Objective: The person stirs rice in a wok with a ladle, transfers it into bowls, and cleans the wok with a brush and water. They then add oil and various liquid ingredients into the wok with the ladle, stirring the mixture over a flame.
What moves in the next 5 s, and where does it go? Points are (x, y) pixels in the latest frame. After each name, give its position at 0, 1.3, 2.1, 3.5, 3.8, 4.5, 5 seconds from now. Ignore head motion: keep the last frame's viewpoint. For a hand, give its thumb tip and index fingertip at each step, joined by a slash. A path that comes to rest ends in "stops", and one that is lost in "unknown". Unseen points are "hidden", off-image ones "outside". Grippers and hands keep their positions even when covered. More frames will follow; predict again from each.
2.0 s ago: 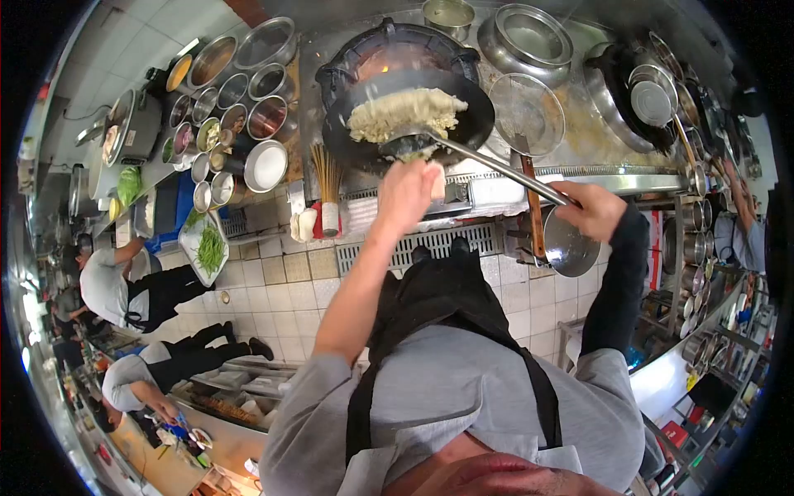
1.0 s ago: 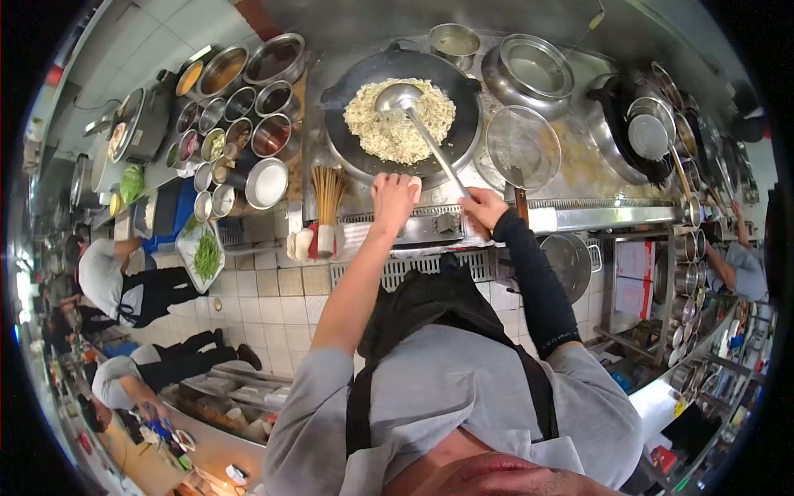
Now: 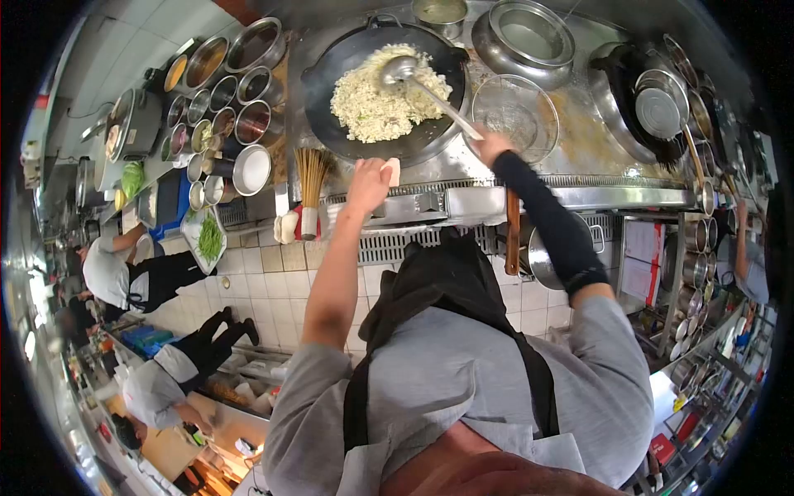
long steel ladle: (434, 99) (393, 103) (387, 144) (447, 132) (460, 125) (527, 40) (505, 5)
pink folded cloth: (391, 171) (389, 167) (383, 209) (398, 197) (400, 208) stops
white folded cloth: (285, 227) (285, 227) (285, 227) (285, 227) (285, 227) (260, 249) (324, 216)
left hand: (389, 170)/(385, 169) (384, 191)/(386, 164) (367, 211)/(369, 206) (399, 221)/(404, 206) (347, 224)/(342, 208) (258, 246)/(264, 240) (321, 202)/(332, 205)
right hand: (474, 140)/(473, 125) (442, 144)/(413, 146) (418, 187)/(417, 185) (478, 221)/(486, 199) (481, 210)/(490, 187) (541, 44)/(542, 44) (501, 49)/(512, 50)

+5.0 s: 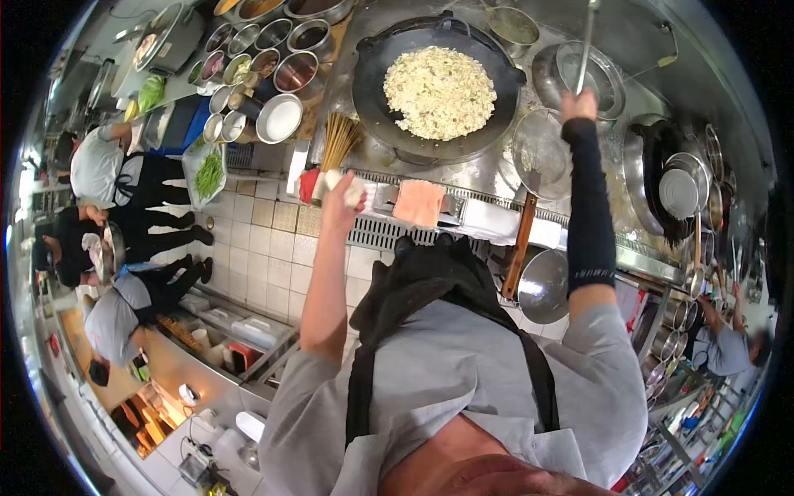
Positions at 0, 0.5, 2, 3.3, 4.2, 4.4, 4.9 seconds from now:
black wok: (437, 93) (438, 94) (434, 89) (431, 89) (417, 132) (427, 103) (418, 109)
long steel ladle: (586, 52) (462, 107) (518, 127) (516, 160) (442, 166) (455, 183) (491, 166)
white folded cloth: (346, 187) (401, 156) (403, 154) (403, 155) (388, 226) (393, 165) (369, 179)
fried rice: (439, 93) (440, 95) (431, 99) (435, 90) (434, 92) (425, 110) (415, 101)
left hand: (348, 173)/(357, 179) (408, 142)/(406, 149) (412, 150)/(412, 152) (413, 145)/(414, 150) (400, 221)/(402, 221) (404, 172)/(405, 173) (382, 186)/(383, 184)
right hand: (566, 89)/(575, 94) (475, 161)/(484, 140) (517, 242)/(533, 198) (550, 219)/(547, 194) (465, 230)/(474, 204) (489, 238)/(492, 218) (488, 242)/(502, 229)

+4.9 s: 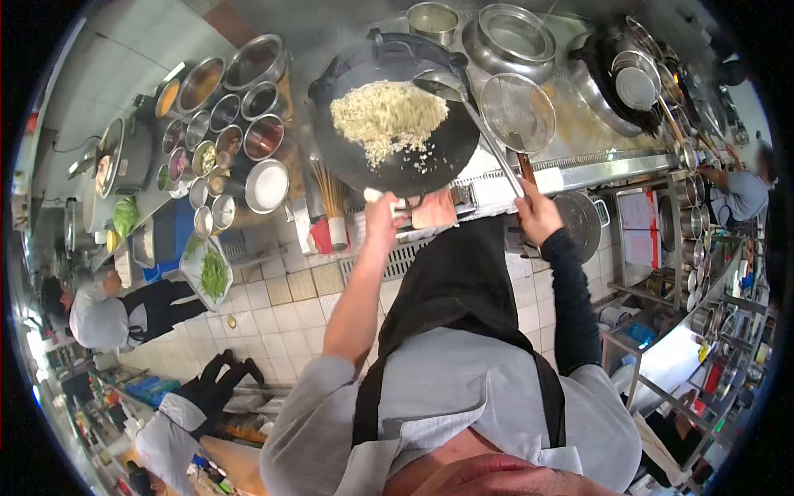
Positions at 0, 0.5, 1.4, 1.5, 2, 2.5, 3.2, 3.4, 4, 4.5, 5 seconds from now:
black wok: (395, 122) (415, 145) (421, 180) (423, 193) (418, 409) (368, 484) (348, 446) (347, 448) (384, 472) (366, 449) (341, 431)
long steel ladle: (486, 136) (463, 193) (435, 251) (431, 287) (369, 457) outside (340, 485) outside (344, 484) (338, 489) (308, 447)
white folded cloth: (382, 201) (396, 231) (360, 234) (348, 249) (360, 364) (344, 450) (307, 410) (307, 412) (342, 435) (312, 406) (298, 397)
fried rice: (388, 117) (418, 158) (418, 195) (415, 206) (413, 407) (366, 483) (346, 445) (344, 447) (381, 469) (382, 455) (341, 427)
left hand: (398, 200)/(398, 198) (407, 226)/(410, 227) (369, 228)/(372, 236) (357, 246)/(359, 250) (361, 372)/(360, 370) (337, 452)/(336, 449) (305, 415)/(305, 413) (307, 417)/(305, 415) (332, 433)/(335, 431) (308, 415)/(312, 411) (296, 405)/(296, 400)
right hand: (516, 201)/(521, 185) (480, 217)/(470, 221) (417, 266)/(413, 279) (410, 302)/(405, 310) (346, 456)/(346, 449) outside (314, 462)/(320, 475) (295, 478)/(304, 492) (303, 466)/(316, 478) (306, 476)/(317, 480) (292, 452)/(291, 445)

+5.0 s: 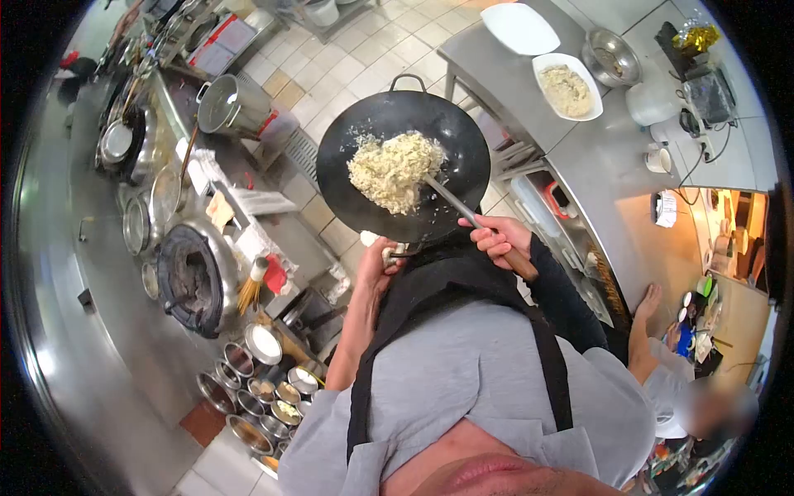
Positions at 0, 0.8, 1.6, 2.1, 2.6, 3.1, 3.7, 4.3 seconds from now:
black wok: (403, 166) (452, 68) (393, 22) outside outside outside outside outside
long steel ladle: (447, 196) (549, 55) (474, 16) (503, 16) (554, 38) (551, 9) (507, 28) (548, 22)
white folded cloth: (375, 242) (415, 143) (359, 89) (350, 22) outside outside (380, 13) (401, 13)
fried rice: (393, 170) (440, 76) (392, 12) outside outside outside (462, 7) (495, 24)
left hand: (392, 241)/(392, 243) (429, 142)/(429, 145) (371, 85)/(374, 88) (369, 26)/(371, 29) (421, 0)/(422, 3) outside/(432, 1) (399, 17)/(398, 20) (418, 18)/(418, 22)
right hand: (479, 215)/(465, 221) (554, 93)/(558, 83) (489, 71)/(498, 59) (548, 55)/(543, 34) (587, 82)/(584, 61) (573, 60)/(575, 43) (540, 74)/(537, 50) (572, 74)/(572, 52)

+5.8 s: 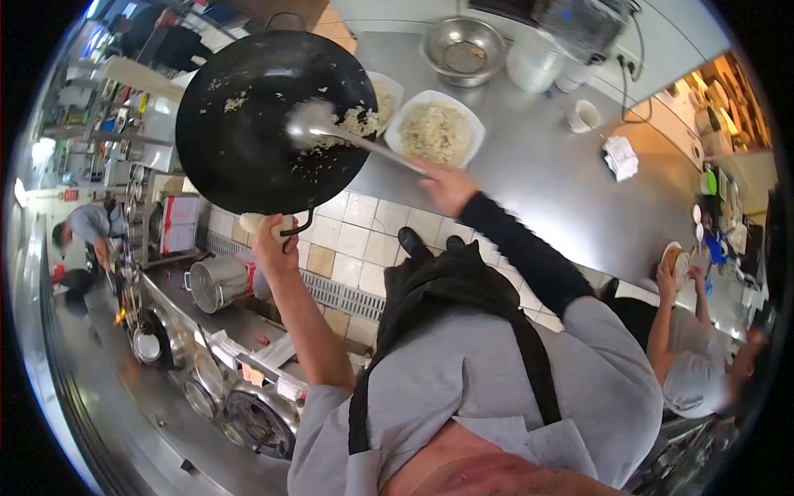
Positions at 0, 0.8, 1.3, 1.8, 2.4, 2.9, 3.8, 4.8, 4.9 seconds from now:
black wok: (277, 123) (264, 113) (249, 120) (256, 251) (250, 416) (257, 422) stops
long steel ladle: (370, 146) (363, 95) (388, 100) (257, 203) (184, 313) (188, 397) (210, 421) (188, 397) (189, 398)
white folded cloth: (263, 224) (235, 194) (247, 185) (259, 324) (262, 433) (258, 414) (318, 343) (310, 362) (316, 356)
fried rice: (350, 125) (341, 110) (356, 114) (356, 114) hidden hidden hidden hidden hidden
left hand: (276, 215)/(278, 217) (246, 186)/(249, 189) (255, 176)/(256, 179) (257, 317)/(261, 316) (254, 426)/(257, 424) (253, 413)/(253, 409) (306, 338)/(313, 336) (299, 357)/(306, 356) (305, 351)/(312, 349)
right hand: (425, 180)/(413, 154) (424, 129)/(410, 105) (449, 130)/(434, 106) (298, 221)/(294, 217) (209, 317)/(209, 313) (195, 379)/(197, 378) (209, 403)/(208, 404) (194, 394)/(193, 391) (194, 393)/(194, 391)

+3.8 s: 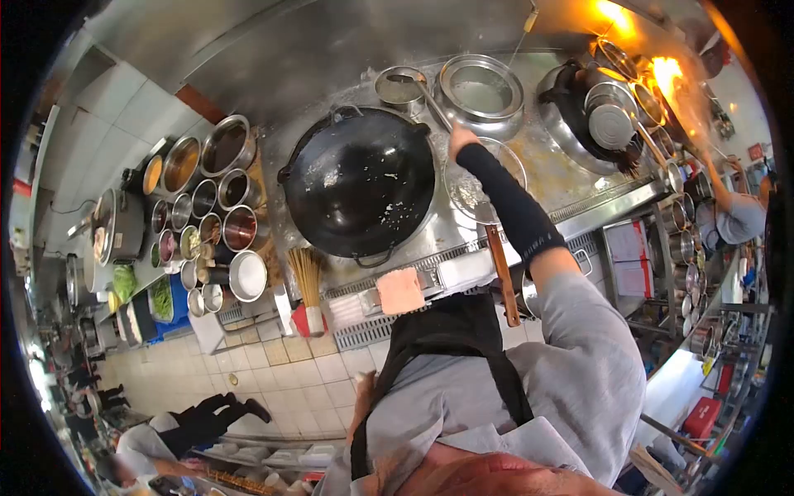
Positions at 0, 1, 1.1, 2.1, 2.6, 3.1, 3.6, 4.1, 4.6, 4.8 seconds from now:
long steel ladle: (431, 102) (498, 104) (496, 104) (496, 138) (536, 129) (585, 128) (538, 130) (594, 151) (531, 122) (536, 125)
white folded cloth: (361, 377) (345, 383) (347, 386) (379, 351) (508, 280) (500, 290) (487, 285) (514, 277) (504, 310) (507, 310)
mesh strainer with wooden handle: (483, 185) (483, 185) (483, 185) (483, 185) (488, 183) (483, 188) (469, 170) (524, 177) (515, 199) (518, 199)
left hand: (376, 371)/(373, 372) (359, 379)/(354, 383) (361, 382)/(357, 386) (392, 354)/(388, 351) (498, 268)/(516, 268) (512, 285)/(508, 283) (490, 293)/(481, 275) (510, 289)/(506, 265) (503, 321)/(496, 296) (505, 323)/(499, 299)
right hand: (452, 140)/(454, 132) (491, 121)/(496, 121) (492, 123)/(495, 124) (512, 194)/(517, 190) (549, 145)/(543, 146) (591, 169)/(591, 166) (554, 146)/(547, 147) (606, 186)/(604, 186) (541, 135)/(539, 140) (559, 144)/(555, 147)

